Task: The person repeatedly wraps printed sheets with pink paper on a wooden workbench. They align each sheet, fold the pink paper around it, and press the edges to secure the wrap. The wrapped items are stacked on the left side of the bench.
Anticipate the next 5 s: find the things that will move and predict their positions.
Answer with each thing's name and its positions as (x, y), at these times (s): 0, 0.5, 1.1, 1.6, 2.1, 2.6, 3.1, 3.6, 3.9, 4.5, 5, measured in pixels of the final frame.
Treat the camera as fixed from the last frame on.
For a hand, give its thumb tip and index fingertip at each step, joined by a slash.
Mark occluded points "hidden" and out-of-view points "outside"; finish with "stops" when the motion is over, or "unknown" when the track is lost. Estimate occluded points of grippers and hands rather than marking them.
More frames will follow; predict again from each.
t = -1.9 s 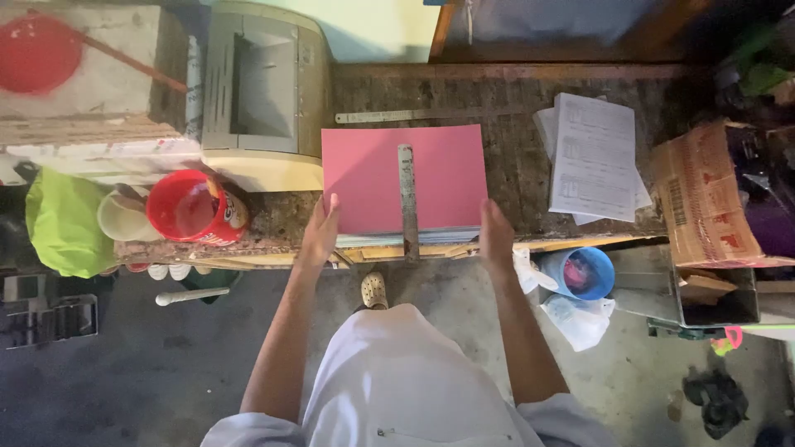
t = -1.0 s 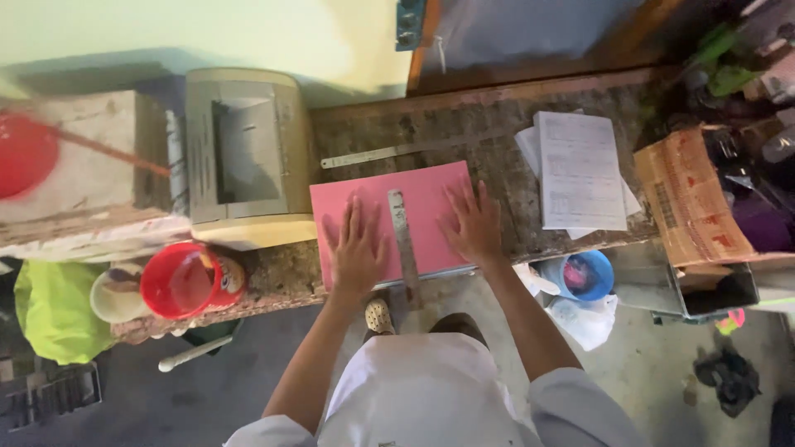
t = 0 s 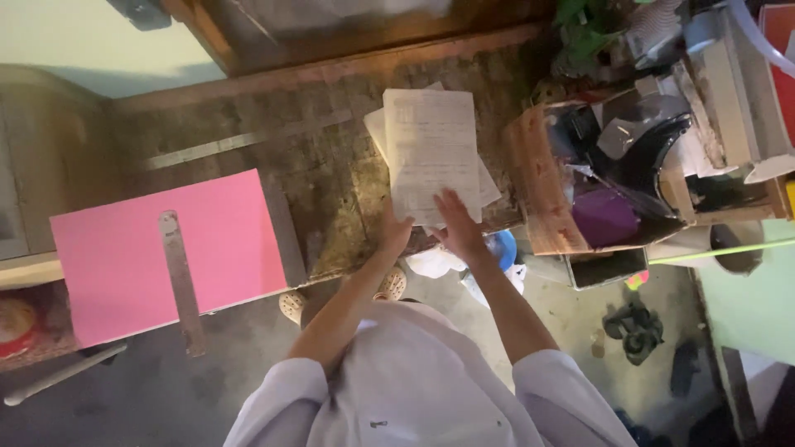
printed sheet bundle with pink cover: (432, 156) (438, 146) (437, 144) (441, 142) (442, 142) (442, 143) (440, 144) (439, 145) (437, 146) (445, 177) (445, 191)
left hand: (419, 213)/(393, 191) (443, 215)/(431, 182) (441, 198)/(404, 177) (446, 195)/(406, 176) (441, 197)/(414, 175) (449, 197)/(416, 171) (434, 203)/(404, 173) (419, 182)/(438, 169) (418, 169)/(420, 171) (439, 196)/(438, 158) (370, 188)/(359, 190)
right hand: (430, 228)/(432, 195) (453, 186)/(453, 184) (434, 195)/(432, 194) (438, 191)/(435, 195) (434, 192)/(434, 193) (438, 192)/(436, 199) (435, 187)/(435, 195) (435, 189)/(432, 197) (441, 196)/(445, 188) (461, 177)/(458, 174) (500, 197)/(526, 170)

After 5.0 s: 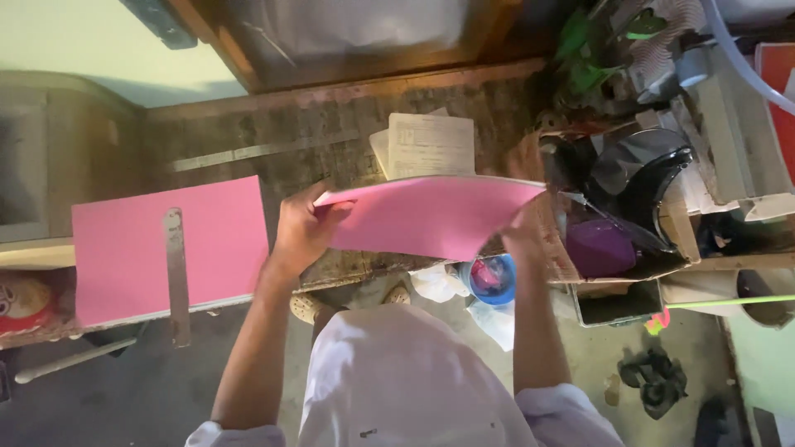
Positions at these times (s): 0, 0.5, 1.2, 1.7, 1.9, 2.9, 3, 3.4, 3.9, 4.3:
printed sheet bundle with pink cover: (429, 216) (436, 198) (448, 192) (274, 217) (211, 238) (188, 250) (190, 249) (186, 249) (181, 252) (173, 256)
left hand: (349, 207)/(339, 208) (380, 205)/(374, 204) (383, 194)/(358, 178) (177, 237)/(158, 237) (116, 255)/(102, 266) (100, 260)/(85, 248) (98, 260)/(86, 249) (103, 258)/(88, 245) (79, 262)/(75, 250) (62, 274)/(89, 274)
right hand: (487, 226)/(515, 202) (470, 229)/(501, 227) (497, 203)/(511, 203) (357, 200)/(368, 201) (282, 214)/(293, 215) (250, 226)/(272, 211) (252, 224)/(276, 210) (249, 220)/(272, 215) (260, 228)/(282, 216) (238, 237)/(285, 235)

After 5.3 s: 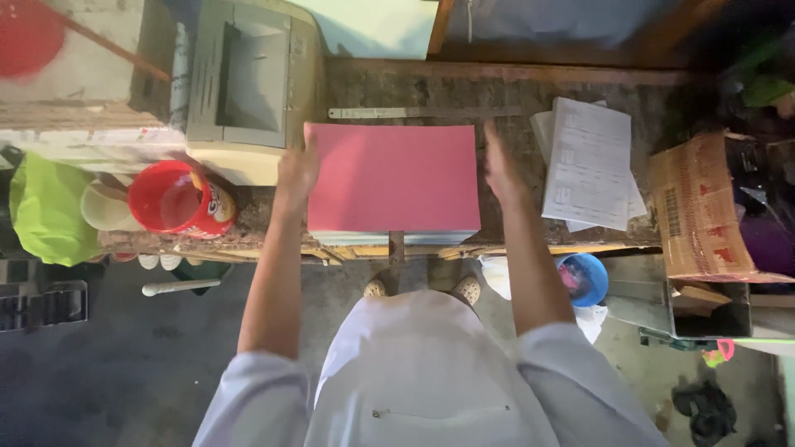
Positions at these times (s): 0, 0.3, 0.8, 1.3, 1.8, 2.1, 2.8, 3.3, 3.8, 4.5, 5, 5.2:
short worn metal ruler: (396, 245) (396, 245) (396, 245) (400, 245) (450, 325) (423, 281) (398, 222) (394, 208) stops
left hand: (309, 128)/(321, 162) (323, 176)/(317, 192) (364, 223)/(400, 192) (350, 237)/(427, 231) (361, 251)/(437, 224) (356, 240)/(445, 210) (359, 239)/(433, 213) (328, 174)/(323, 154) (315, 184)/(297, 175) (527, 216)/(510, 210) (555, 200)/(545, 194) (557, 203)/(543, 191)
right hand: (484, 119)/(487, 140) (477, 174)/(478, 193) (456, 229)/(457, 237) (395, 255)/(395, 260) (469, 352)/(473, 362) (442, 331)/(447, 342) (393, 264)/(395, 278) (511, 218)/(510, 208) (496, 188)/(505, 189) (564, 227)/(573, 206) (548, 221)/(571, 193) (572, 218)/(586, 191)

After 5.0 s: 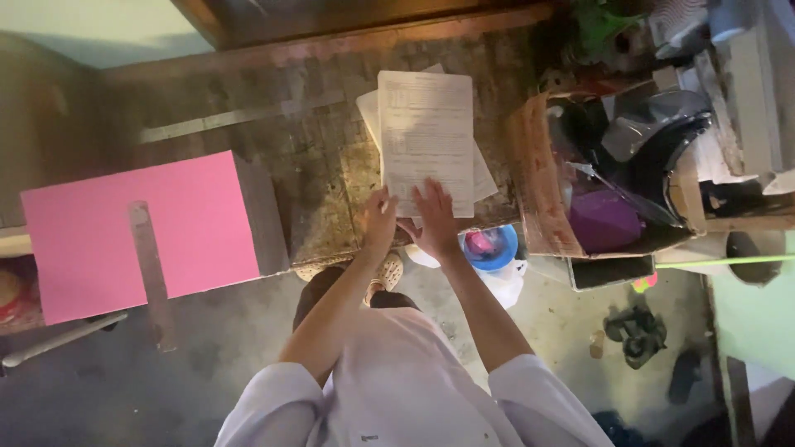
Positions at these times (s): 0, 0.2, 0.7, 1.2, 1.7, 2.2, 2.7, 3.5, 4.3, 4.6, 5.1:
printed sheet bundle with pink cover: (426, 144) (426, 144) (428, 141) (431, 138) (435, 138) (435, 138) (436, 136) (410, 208) (376, 263) (407, 293) (446, 248)
left hand: (399, 196)/(392, 189) (402, 199)/(389, 187) (421, 210)/(406, 185) (417, 207)/(402, 177) (424, 206)/(399, 171) (384, 203)/(377, 169) (416, 166)/(422, 162) (399, 207)/(414, 198) (348, 254)/(342, 231) (366, 301)/(400, 298) (358, 257)/(369, 252)
right hand: (395, 222)/(411, 188) (413, 217)/(422, 186) (407, 173)/(411, 183) (411, 180)/(409, 189) (416, 180)/(412, 188) (425, 181)/(421, 194) (456, 179)/(451, 178) (443, 201)/(432, 201) (436, 319)/(431, 257) (459, 257)/(462, 262) (541, 222)/(540, 220)

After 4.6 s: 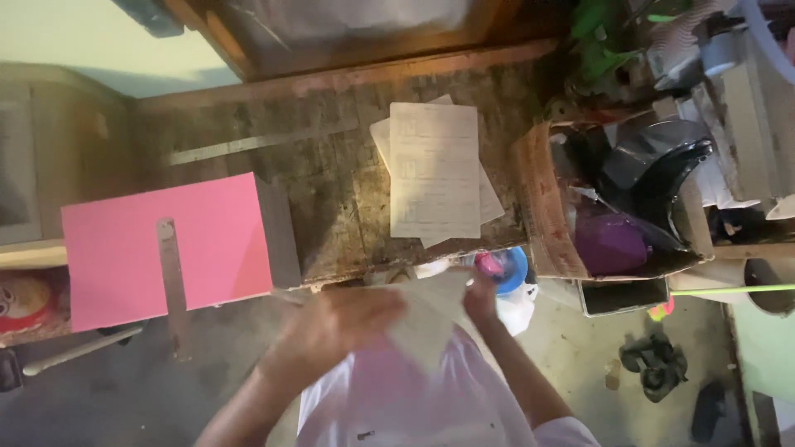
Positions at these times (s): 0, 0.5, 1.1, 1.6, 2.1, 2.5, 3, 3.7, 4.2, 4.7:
printed sheet bundle with pink cover: (410, 310) (446, 265) (447, 172) (442, 183) (504, 291) (480, 230) (235, 241) (194, 236) (188, 236) (183, 240)
left hand: (368, 315)/(400, 311) (362, 272)/(372, 268) (392, 190)/(391, 188) (398, 182)/(378, 177) (430, 320)/(423, 326) (336, 269)/(347, 268) (134, 261)/(107, 254) (100, 242)/(86, 231) (91, 242)/(85, 237) (93, 248)/(73, 237)
right hand: (463, 278)/(466, 283) (539, 243)/(538, 240) (491, 206)/(516, 211) (485, 201)/(498, 202) (530, 202)/(539, 209) (528, 212)/(556, 212) (323, 202)/(335, 202) (262, 203)/(282, 195) (256, 208)/(276, 206) (250, 212)/(265, 206)

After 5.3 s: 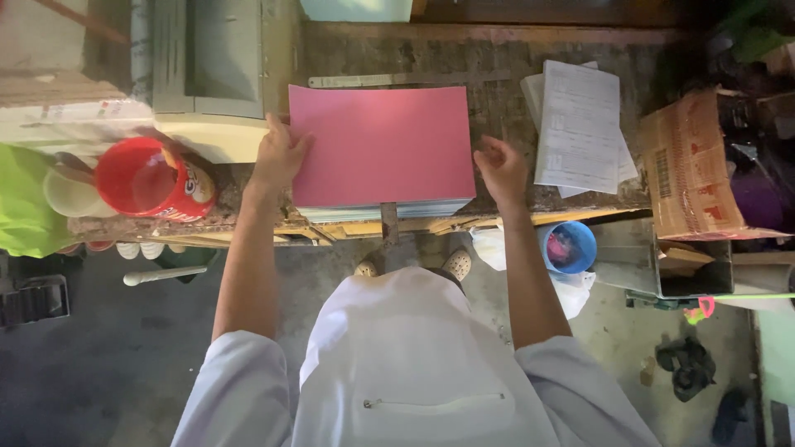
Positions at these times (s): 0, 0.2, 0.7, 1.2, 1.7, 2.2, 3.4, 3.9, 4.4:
left hand: (310, 136)/(285, 121) (308, 136)/(289, 124) (313, 136)/(295, 122) (313, 133)/(297, 123) (285, 133)/(278, 127) (288, 136)/(291, 148) (277, 87)/(295, 95) (266, 147)/(279, 119) (285, 167)/(292, 140)
right hand: (470, 154)/(482, 141) (457, 197)/(483, 157) (403, 205)/(417, 157) (371, 207)/(359, 168) (437, 163)/(458, 141) (483, 139)/(483, 148) (485, 81)/(475, 97) (501, 126)/(473, 126) (499, 149)/(468, 136)

